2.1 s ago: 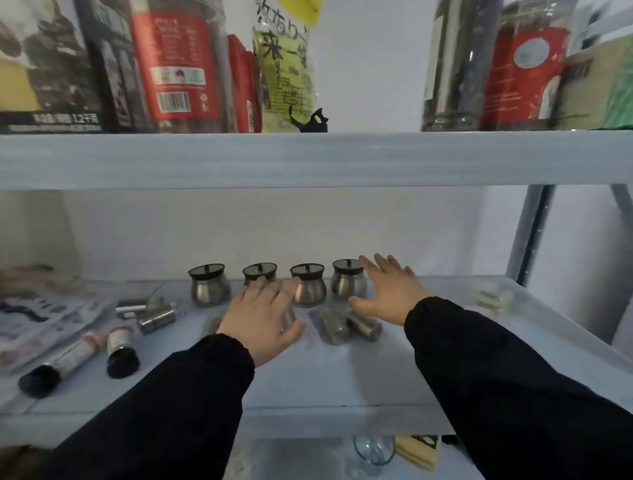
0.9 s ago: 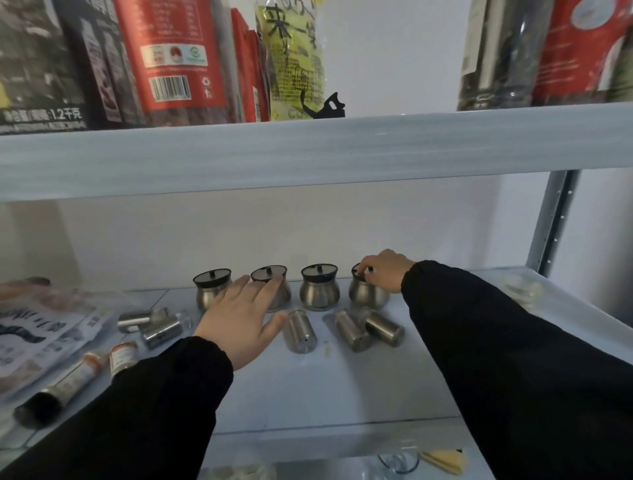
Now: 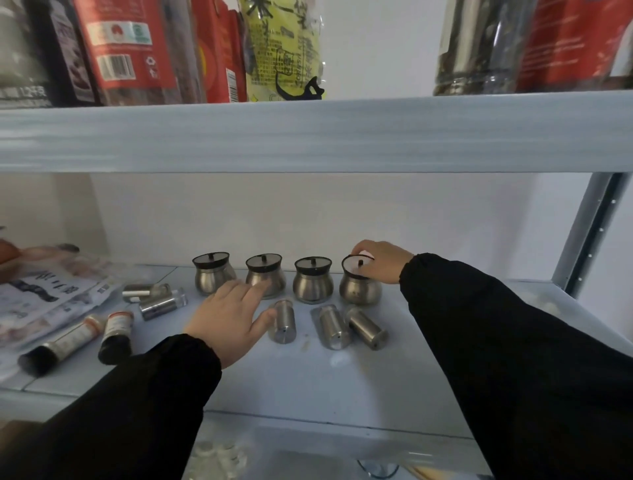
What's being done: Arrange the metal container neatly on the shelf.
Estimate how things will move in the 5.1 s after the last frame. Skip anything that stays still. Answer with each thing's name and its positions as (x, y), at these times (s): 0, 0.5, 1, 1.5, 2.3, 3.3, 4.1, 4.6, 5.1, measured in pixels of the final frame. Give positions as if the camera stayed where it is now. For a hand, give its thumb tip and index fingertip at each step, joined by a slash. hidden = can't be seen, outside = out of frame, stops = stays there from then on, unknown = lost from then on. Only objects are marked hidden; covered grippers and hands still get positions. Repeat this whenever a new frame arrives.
left hand: (272, 307)/(263, 283) (283, 311)/(280, 267) (275, 317)/(271, 274) (264, 319)/(261, 276) (229, 318)/(237, 280) (238, 313)/(238, 283) (233, 309)/(236, 279) (242, 292)/(246, 264) (272, 263)/(263, 264)
right hand: (357, 266)/(354, 257) (356, 265)/(357, 257) (365, 268)/(361, 257) (338, 250)/(342, 225) (306, 269)/(305, 263) (316, 275)/(308, 269) (307, 274)/(298, 266) (294, 266)/(294, 237) (254, 320)/(275, 259)

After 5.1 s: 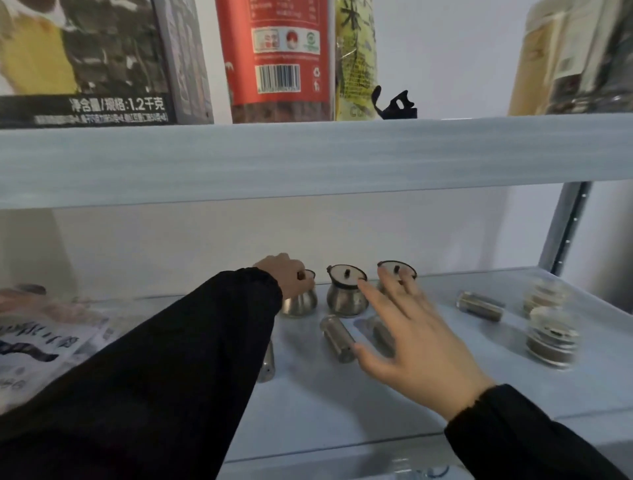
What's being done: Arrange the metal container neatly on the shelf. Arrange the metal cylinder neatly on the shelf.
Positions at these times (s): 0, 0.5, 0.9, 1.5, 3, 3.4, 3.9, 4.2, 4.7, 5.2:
left hand: (311, 279)/(296, 282) (276, 281)/(296, 288) (299, 289)/(299, 281) (242, 265)/(240, 254) (230, 288)/(240, 284) (234, 279)/(242, 258) (274, 311)/(268, 267) (362, 312)/(350, 268) (500, 312)/(486, 275) (478, 312)/(488, 303)
right hand: (355, 343)/(362, 276) (394, 358)/(396, 297) (410, 360)/(407, 299) (374, 363)/(369, 304) (319, 374)/(328, 317) (321, 372)/(328, 316) (358, 356)/(361, 305) (443, 349)/(437, 300) (582, 397)/(562, 333) (628, 392)/(604, 330)

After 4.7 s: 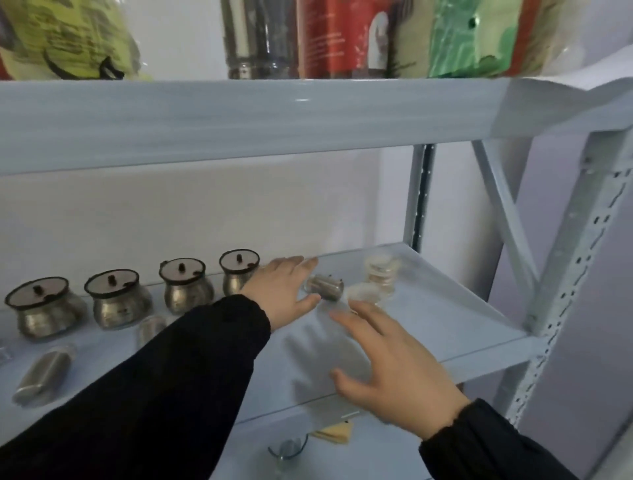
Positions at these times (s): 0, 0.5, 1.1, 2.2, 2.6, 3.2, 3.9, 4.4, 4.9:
small steel cylinder shaker: (324, 287) (326, 291) (290, 299) (267, 294) (274, 302) (268, 303) (249, 307) (232, 311) (232, 311)
small steel cylinder shaker: (247, 324) (247, 324) (247, 324) (247, 324) (247, 324) (247, 324) (243, 324) (254, 331) (227, 378)
left hand: (317, 294)/(314, 257) (317, 293)/(331, 283) (288, 303)/(299, 284) (254, 300)/(250, 276) (181, 327)/(181, 294) (126, 356)/(126, 320) (112, 355)/(113, 320) (98, 357)/(111, 317) (80, 372)/(101, 328)
right hand: (332, 374)/(331, 312) (373, 362)/(369, 304) (327, 312)/(323, 264) (273, 295)/(270, 277) (279, 295)/(264, 285) (265, 281)/(267, 278) (235, 321)/(244, 309) (249, 324)/(249, 321) (198, 407)/(208, 378)

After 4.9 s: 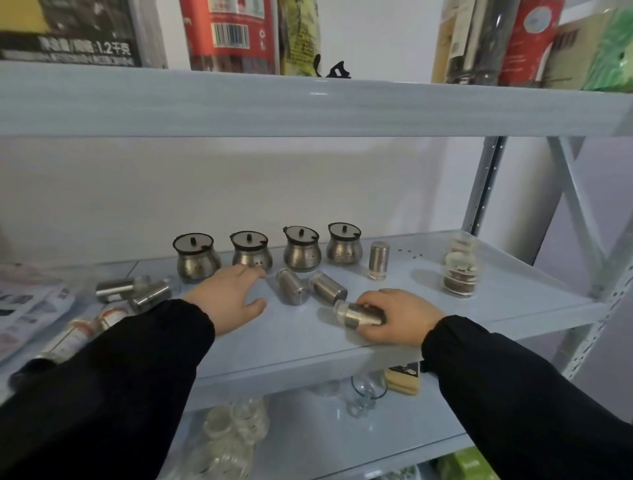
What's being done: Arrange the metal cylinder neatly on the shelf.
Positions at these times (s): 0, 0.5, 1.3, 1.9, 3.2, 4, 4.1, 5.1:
small steel cylinder shaker: (359, 316) (381, 285) (356, 271) (350, 265) hidden hidden hidden hidden
small steel cylinder shaker: (327, 289) (327, 289) (327, 289) (327, 289) (341, 285) (341, 283) (338, 283) (324, 268)
left hand: (264, 298)/(264, 269) (264, 294)/(259, 268) (260, 292)/(252, 269) (254, 297)/(247, 273) (256, 292)/(247, 262) (254, 296)/(246, 265) (254, 298)/(247, 267) (245, 308)/(238, 265)
right hand: (360, 327)/(355, 311) (381, 285)/(369, 265) (358, 256)/(348, 251) (351, 250)/(341, 247) (345, 277)/(323, 272) (331, 263)/(338, 262) (326, 260)/(340, 260) (323, 255)/(320, 252)

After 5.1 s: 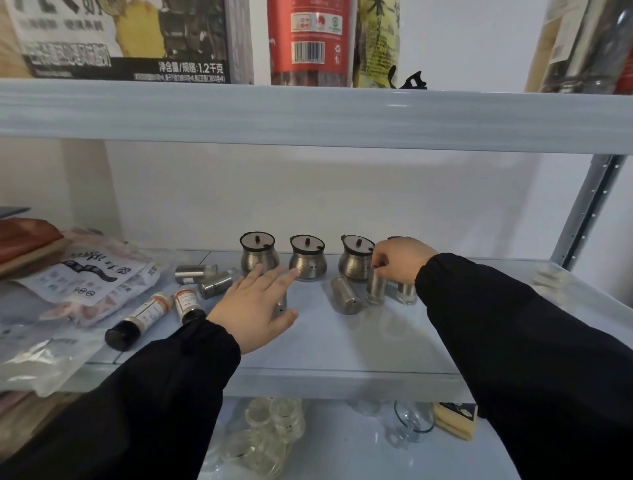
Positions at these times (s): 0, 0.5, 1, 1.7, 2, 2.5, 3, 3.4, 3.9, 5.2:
small steel cylinder shaker: (377, 282) (363, 285) stops
small steel cylinder shaker: (345, 295) (340, 291) (340, 300) (334, 292) (336, 287) (335, 284) stops
small steel cylinder shaker: (280, 303) (280, 303) (280, 303) (280, 303) (280, 303) (280, 303) (276, 300) (279, 295) (305, 299) (299, 284)
left hand: (295, 309)/(293, 266) (275, 308)/(277, 267) (269, 320)/(274, 278) (262, 311)/(263, 273) (263, 313)/(264, 275) (259, 316)/(260, 277) (235, 314)/(236, 273) (222, 323)/(225, 282) (231, 324)/(235, 286) (213, 320)/(217, 282)
right hand: (379, 268)/(375, 265) (338, 304)/(336, 285) (351, 299)/(339, 282) (339, 277)/(335, 273) (339, 271)/(337, 269) (339, 267)/(337, 265) (256, 296)/(272, 273) (273, 311)/(268, 290) (310, 291)/(287, 287) (290, 261)/(289, 253)

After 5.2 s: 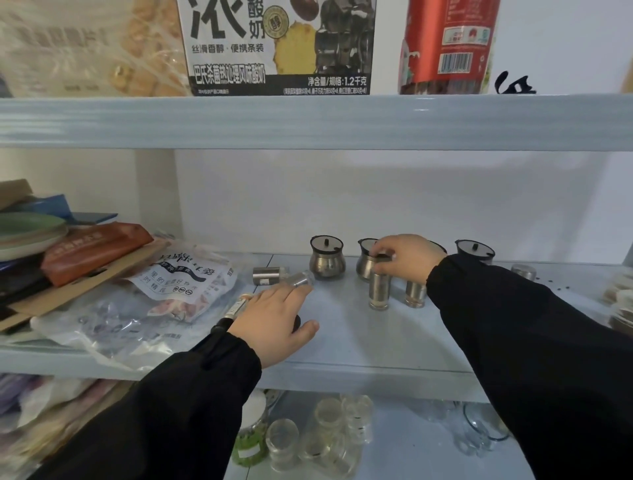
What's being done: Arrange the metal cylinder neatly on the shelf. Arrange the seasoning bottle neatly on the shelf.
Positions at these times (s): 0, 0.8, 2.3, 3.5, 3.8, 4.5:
small steel cylinder shaker: (299, 282) (287, 292) (344, 289) stops
small steel cylinder shaker with sticker: (269, 276) (269, 276) (269, 276) (292, 280) (313, 285) (309, 287)
left hand: (315, 318)/(310, 282) (225, 309)/(220, 274) (273, 304)/(267, 272) (220, 303)/(212, 269) (248, 299)/(240, 265) (254, 309)/(245, 273)
right hand: (375, 263)/(370, 255) (286, 293)/(279, 290) (341, 268)/(340, 258) (283, 276)/(283, 264) (311, 272)/(313, 264) (306, 273)/(309, 267)

